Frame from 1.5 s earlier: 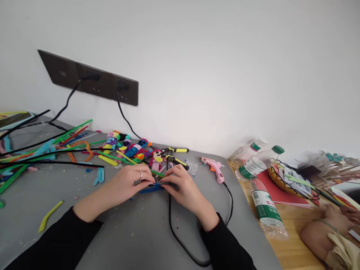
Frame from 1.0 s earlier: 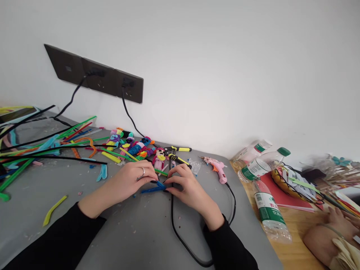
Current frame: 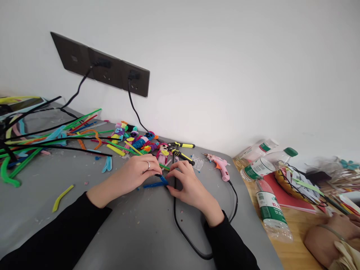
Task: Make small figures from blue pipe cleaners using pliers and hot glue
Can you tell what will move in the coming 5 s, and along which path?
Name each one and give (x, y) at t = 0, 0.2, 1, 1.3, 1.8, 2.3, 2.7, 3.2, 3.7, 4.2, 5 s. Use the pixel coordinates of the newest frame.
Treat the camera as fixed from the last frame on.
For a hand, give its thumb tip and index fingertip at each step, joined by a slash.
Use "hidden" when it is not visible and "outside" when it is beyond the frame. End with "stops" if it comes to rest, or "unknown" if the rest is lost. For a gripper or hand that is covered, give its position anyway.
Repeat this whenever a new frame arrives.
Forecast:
left hand: (159, 168)/(162, 176) (160, 168)/(162, 176) (160, 167)/(163, 175) (160, 167)/(163, 176) (161, 168)/(164, 176) (162, 169)/(165, 177) (161, 169)/(163, 176) (160, 169)/(164, 177) (160, 172)/(161, 180) (149, 187)/(149, 197) (152, 171)/(155, 177)

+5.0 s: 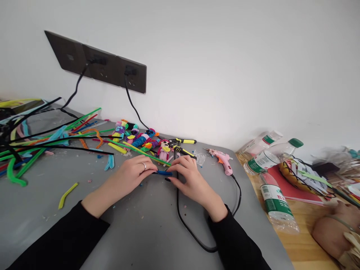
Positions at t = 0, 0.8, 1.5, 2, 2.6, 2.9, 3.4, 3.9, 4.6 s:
left hand: (154, 166)/(157, 172) (155, 164)/(156, 169) (155, 167)/(155, 172) (153, 167)/(156, 172) (151, 168)/(155, 171) (151, 170)/(152, 175) (150, 171)/(151, 177) (152, 171)/(153, 175) (157, 173)/(157, 175)
right hand: (169, 177)/(166, 173) (173, 171)/(166, 170) stops

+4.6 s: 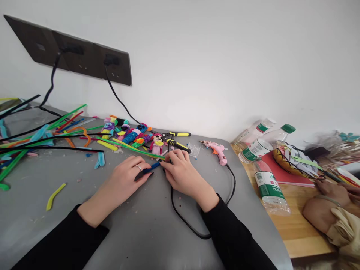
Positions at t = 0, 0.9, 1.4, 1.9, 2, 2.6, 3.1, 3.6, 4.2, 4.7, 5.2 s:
left hand: (150, 168)/(150, 170) (148, 170)/(147, 177) (148, 170)/(147, 179) (148, 169)/(147, 178) (147, 169)/(147, 178) (148, 170)/(147, 178) (148, 170)/(147, 177) (148, 170)/(147, 177) (151, 170)/(154, 173) stops

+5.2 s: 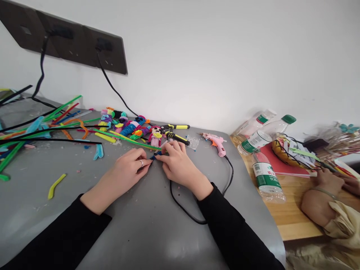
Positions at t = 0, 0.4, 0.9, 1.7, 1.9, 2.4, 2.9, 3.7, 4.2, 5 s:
dark blue pipe cleaner: (154, 157) (154, 157) (152, 158) (155, 157) (156, 157) (157, 153) (165, 145) (165, 149) (164, 150) (164, 152)
left hand: (149, 162)/(151, 166) (149, 162)/(152, 166) (146, 158)/(149, 159) (153, 157)/(153, 157) (152, 158)/(153, 160) (152, 154)/(152, 156) (161, 144)/(161, 143) (156, 146)/(160, 147) (157, 146)/(160, 149) (159, 149)/(162, 153)
right hand: (164, 161)/(155, 158) (163, 153)/(157, 153) (161, 153)/(159, 155) (163, 156)/(155, 155) (162, 155)/(154, 155) (162, 152)/(158, 152) (175, 145)/(170, 145) (166, 151)/(164, 148) (167, 150)/(165, 150) (168, 149)/(166, 154)

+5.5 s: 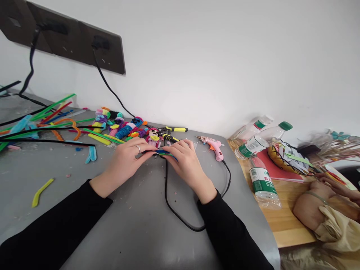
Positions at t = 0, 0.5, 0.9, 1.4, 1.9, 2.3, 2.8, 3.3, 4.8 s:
right hand: (164, 154)/(160, 151) (168, 150)/(164, 155) (170, 149)/(166, 156) (165, 152)/(162, 152) (164, 153)/(163, 157) (164, 151)/(162, 151) (165, 152)/(161, 151) (166, 153)/(161, 154) (165, 152)/(161, 154)

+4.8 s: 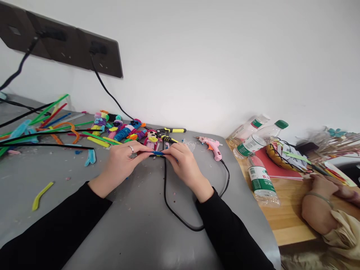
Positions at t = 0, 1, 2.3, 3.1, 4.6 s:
right hand: (164, 152)/(160, 155) (160, 155)/(157, 155) (163, 154)/(159, 156) (163, 155)/(155, 156) (162, 154)/(160, 164)

